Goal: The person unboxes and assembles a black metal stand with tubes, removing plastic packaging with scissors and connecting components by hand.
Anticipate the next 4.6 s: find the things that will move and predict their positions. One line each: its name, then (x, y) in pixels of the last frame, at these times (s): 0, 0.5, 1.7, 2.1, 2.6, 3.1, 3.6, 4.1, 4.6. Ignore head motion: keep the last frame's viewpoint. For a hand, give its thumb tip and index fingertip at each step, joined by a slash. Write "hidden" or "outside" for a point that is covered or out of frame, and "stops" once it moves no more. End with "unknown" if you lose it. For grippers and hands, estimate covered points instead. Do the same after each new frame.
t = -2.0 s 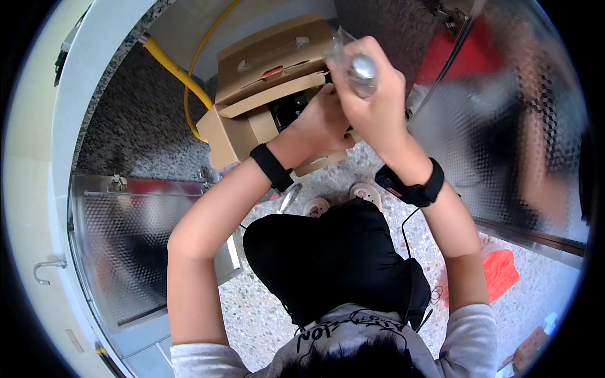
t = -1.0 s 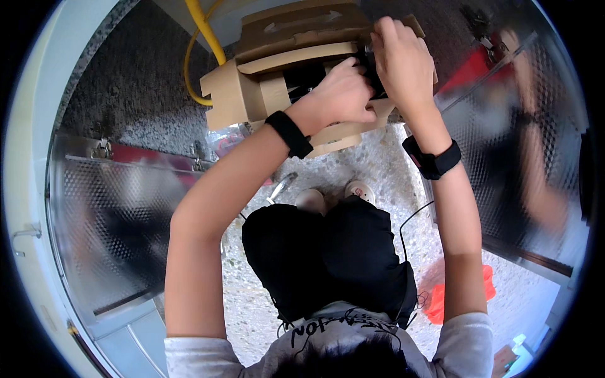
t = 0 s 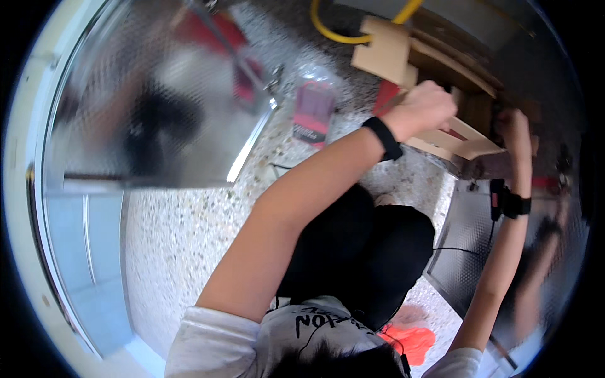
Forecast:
brown and red cardboard box: (442, 94) (445, 94) (450, 97) (449, 93) (450, 100) (444, 110) (445, 108) (438, 110) (441, 111)
steel-handled utensil in clear plastic wrap: (501, 118) hidden (476, 169) stops
large steel knife with pale blade sleeve: hidden hidden (359, 168) (431, 222) (535, 210) (507, 170) (505, 163) (507, 164) (522, 180)
left hand: (445, 132)/(435, 116) (444, 124)/(437, 106) (437, 118)/(438, 109) (441, 123)/(441, 113) (431, 146)/(430, 137) (410, 150)/(415, 147) (411, 148)/(416, 146) (404, 153)/(408, 150) (405, 150)/(409, 146)
right hand: (503, 123)/(502, 118) (488, 129)/(488, 131) (379, 186)/(379, 171) (443, 279)/(450, 267) (539, 293)/(556, 254) (524, 190)/(523, 190) (522, 186)/(520, 161) (518, 180)/(516, 179) (528, 207)/(530, 196)

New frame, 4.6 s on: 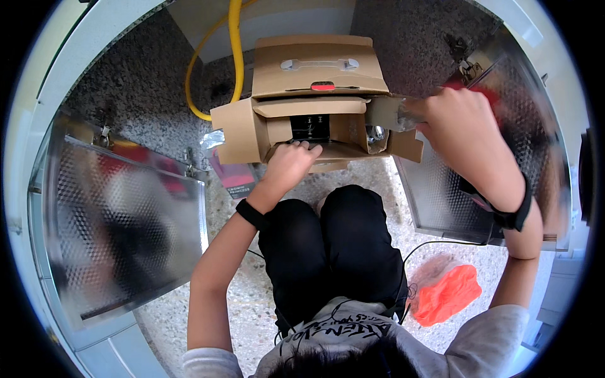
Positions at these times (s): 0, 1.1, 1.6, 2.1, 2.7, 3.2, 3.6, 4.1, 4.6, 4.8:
large steel knife with pale blade sleeve: (395, 113) hidden (382, 105) (398, 101) (391, 100) (398, 101) hidden hidden hidden hidden
left hand: (308, 158)/(310, 152) (306, 157)/(304, 153) (304, 157)/(303, 150) (308, 153)/(305, 147) (324, 158)/(319, 145) (371, 147)/(360, 135) (368, 149)/(350, 123) (369, 150)/(353, 114) (371, 147)/(365, 108) (367, 141)/(361, 101)
right hand: (433, 123)/(426, 114) (417, 126)/(416, 120) (410, 119)/(406, 110) (424, 103)/(412, 88) (407, 99)/(397, 84) (410, 95)/(407, 89) (418, 92)/(416, 86) (418, 88)/(418, 83) (413, 85)/(413, 80) (416, 83)/(416, 78)

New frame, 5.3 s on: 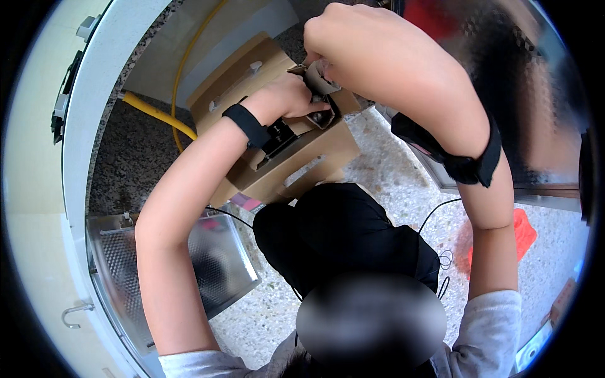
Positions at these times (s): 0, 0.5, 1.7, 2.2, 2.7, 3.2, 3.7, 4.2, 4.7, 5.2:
brown and red cardboard box: (274, 118) (274, 120) (277, 123) (274, 124) (264, 127) (265, 126) (263, 124) (262, 127) (268, 124) (264, 127)
steel-handled utensil in clear plastic wrap: (321, 112) (319, 100) (318, 99) (303, 100) (283, 102) stops
large steel knife with pale blade sleeve: (320, 77) (370, 87) (309, 120) (301, 101) (298, 89) (297, 94) (330, 82) (309, 89) (325, 79) (324, 71)
left hand: (327, 105)/(304, 97) (310, 103)/(296, 100) (307, 88)/(310, 86) (304, 81)/(317, 79) (281, 109)/(278, 91) (270, 110)/(279, 89) (267, 104)/(272, 86) (265, 104)/(269, 88) (268, 99)/(272, 82) (221, 133)/(202, 113)
right hand: (335, 62)/(318, 47) (432, 106)/(410, 65) (359, 150)/(335, 125) (321, 101)/(308, 90) (315, 78)/(300, 67) (311, 84)/(307, 78) (405, 51)/(377, 20) (332, 59)/(320, 42) (327, 71)/(321, 56) (327, 64)/(327, 53)

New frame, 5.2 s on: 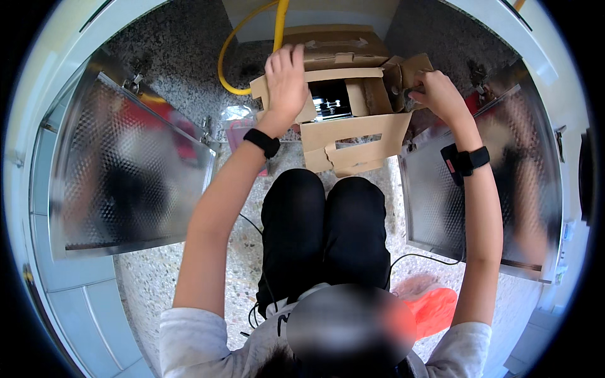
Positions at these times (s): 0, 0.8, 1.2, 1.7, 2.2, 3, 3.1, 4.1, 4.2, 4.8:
brown and red cardboard box: (342, 99) (344, 106) (343, 98) (342, 95) (337, 87) (339, 89) (340, 89) (344, 99) stops
large steel knife with pale blade sleeve: (410, 97) (392, 97) stops
black metal knife stand with steel tube: (330, 100) (330, 100) (330, 100) (330, 100) (330, 100) (330, 100) (330, 100) (330, 100) (334, 115) (333, 120)
left hand: (299, 76)/(305, 47) (290, 110)/(287, 120) (290, 99)/(291, 113) (289, 82)/(284, 100) (288, 89)/(280, 93) (293, 103)/(291, 103) (293, 103)/(291, 104) (300, 122)/(297, 124) unknown
right hand: (418, 95)/(421, 88) (471, 299)/(459, 279) (413, 154)/(395, 142) (305, 101)/(302, 105) (293, 127)/(292, 103) (327, 113)/(317, 103) (341, 104)/(330, 97) (368, 120)/(365, 117) (358, 113)/(350, 107) (358, 112)/(355, 104)

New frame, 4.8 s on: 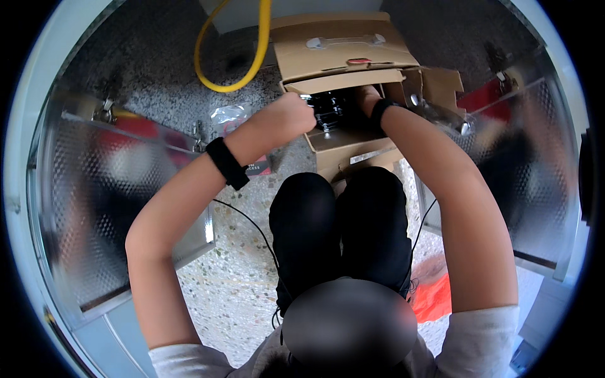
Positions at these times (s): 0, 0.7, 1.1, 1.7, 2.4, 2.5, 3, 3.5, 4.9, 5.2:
brown and red cardboard box: (352, 94) (356, 93) (352, 88) (357, 87) (373, 86) (374, 84) (338, 80) (348, 72) (340, 66) (340, 66)
black metal knife stand with steel tube: (336, 109) (342, 104) (351, 109) (351, 118) (384, 137) (396, 123) (448, 86) (478, 163) (471, 298) (431, 317)
left hand: (300, 123)/(298, 125) (290, 88)/(293, 88) (284, 77)/(294, 74) (292, 83)/(310, 67) (312, 83)/(320, 68) (312, 81)/(322, 64) (302, 60)/(303, 33) (307, 54)/(295, 18) (326, 133)/(317, 118) (347, 224)/(330, 162)
right hand: (361, 97)/(357, 88) (373, 79)/(373, 78) (396, 64)/(395, 62) (409, 76)/(399, 68) (453, 70)/(450, 63) (467, 65)/(462, 55) (535, 70)/(524, 51) (553, 153)/(544, 132) (537, 180)/(547, 143) (509, 321)/(543, 278)

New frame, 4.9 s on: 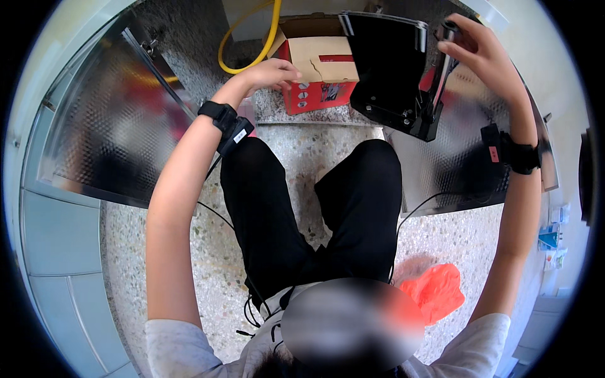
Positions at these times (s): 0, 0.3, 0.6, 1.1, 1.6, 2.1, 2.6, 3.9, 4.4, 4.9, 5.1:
black metal knife stand with steel tube: (395, 74) (354, 60) (302, 93) (278, 102) (294, 99) (311, 88) (310, 88) (303, 112) stops
left hand: (304, 75)/(300, 75) (308, 86)/(303, 83) (271, 117)/(303, 114) (275, 125)/(286, 119) (277, 129)/(282, 135) (264, 107)/(282, 114) (275, 102)/(290, 102) (261, 132)/(273, 135) (269, 134)/(281, 138) (267, 140)/(279, 137) (266, 139)/(279, 138)
right hand: (442, 48)/(444, 31) outside/(404, 8) (284, 6)/(339, 13) (251, 80)/(280, 49) (333, 56)/(327, 44) (350, 65)/(348, 52) (340, 85)/(348, 59) (329, 103)/(330, 90) (330, 96)/(332, 90) (327, 100)/(330, 88) (325, 102)/(328, 88)

